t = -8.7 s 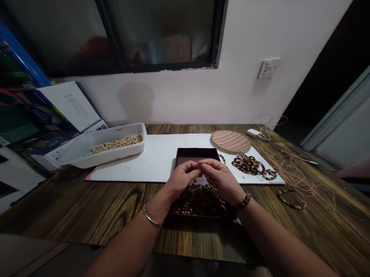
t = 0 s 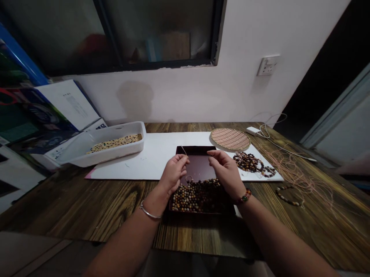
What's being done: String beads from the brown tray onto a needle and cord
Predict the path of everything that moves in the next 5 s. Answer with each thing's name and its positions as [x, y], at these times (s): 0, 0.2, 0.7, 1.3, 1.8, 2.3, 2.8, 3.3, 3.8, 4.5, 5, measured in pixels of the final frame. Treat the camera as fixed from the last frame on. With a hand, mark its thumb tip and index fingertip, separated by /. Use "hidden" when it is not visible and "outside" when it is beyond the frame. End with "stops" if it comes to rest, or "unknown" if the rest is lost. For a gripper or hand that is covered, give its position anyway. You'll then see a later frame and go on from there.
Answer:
thin beading cord with needle: [188, 162] [183, 172] [175, 166] [176, 167] [181, 157] [198, 164] [202, 166] [204, 168] stops
small brown bead: hidden hidden hidden hidden [205, 161] [198, 162] hidden hidden hidden hidden hidden
left hand: [190, 157]/[187, 160] [180, 152]/[177, 154] [168, 149]/[165, 150] [179, 151]/[176, 152] [185, 153]/[181, 156] [202, 166]/[200, 170] [203, 167]/[200, 171] [203, 169]/[200, 173] [202, 167]/[199, 173] [203, 167]/[197, 172] [204, 170]/[199, 174]
right hand: [210, 158]/[205, 154] [205, 172]/[205, 176] [207, 176]/[205, 177] [206, 176]/[205, 177] [207, 162]/[204, 163] [200, 165]/[198, 162] [203, 158]/[210, 168] [207, 156]/[214, 169] [207, 156]/[209, 167] [207, 156]/[212, 167] [208, 157]/[217, 170]

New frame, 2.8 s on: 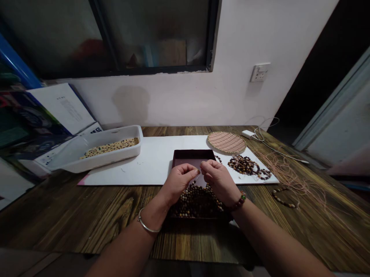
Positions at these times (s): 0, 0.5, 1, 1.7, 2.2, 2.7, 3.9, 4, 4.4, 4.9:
small brown bead: hidden hidden hidden hidden hidden hidden [197, 167] [199, 168] [198, 172] [197, 176]
right hand: [200, 162]/[208, 172] [204, 159]/[211, 172] [204, 159]/[206, 170] [205, 160]/[209, 170] [205, 160]/[214, 174] [202, 162]/[212, 176] [199, 168]/[198, 168] [200, 166]/[200, 170] [202, 164]/[208, 176] [202, 162]/[210, 177]

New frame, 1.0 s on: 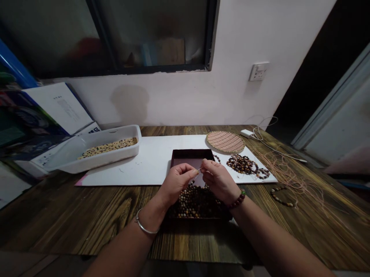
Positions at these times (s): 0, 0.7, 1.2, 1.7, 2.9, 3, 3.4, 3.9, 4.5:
small brown bead: hidden hidden hidden hidden [196, 167] [197, 168] [196, 172] [195, 176] [194, 181]
left hand: [198, 171]/[195, 176] [199, 170]/[194, 176] [201, 174]/[195, 178] [200, 173]/[203, 177] [197, 168]/[193, 172] [198, 169]/[193, 173] [201, 170]/[194, 175] [201, 173]/[197, 175] [196, 168]/[191, 170]
right hand: [203, 159]/[205, 170] [203, 159]/[208, 170] [203, 160]/[213, 173] [201, 162]/[211, 175] [197, 168]/[197, 167] [198, 166]/[199, 170] [200, 164]/[207, 175] [201, 162]/[208, 177] [208, 155]/[214, 171]

